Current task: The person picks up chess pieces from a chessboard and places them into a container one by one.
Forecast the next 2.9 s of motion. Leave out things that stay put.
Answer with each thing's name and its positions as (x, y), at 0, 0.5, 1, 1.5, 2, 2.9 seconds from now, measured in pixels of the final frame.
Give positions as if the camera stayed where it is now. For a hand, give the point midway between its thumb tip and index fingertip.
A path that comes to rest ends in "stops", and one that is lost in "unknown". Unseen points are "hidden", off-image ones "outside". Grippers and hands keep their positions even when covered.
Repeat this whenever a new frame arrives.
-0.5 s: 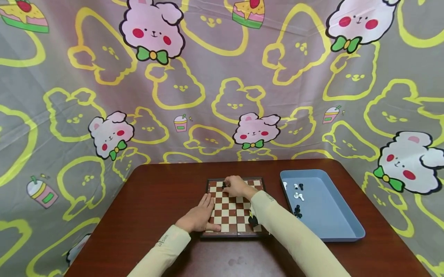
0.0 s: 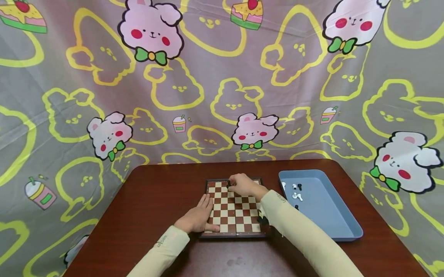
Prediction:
black chess piece: (230, 183) (241, 182) (257, 182) (274, 183) (292, 189) (308, 197)
right hand: (227, 186) (239, 186) (256, 186) (273, 187) (290, 194) (305, 203)

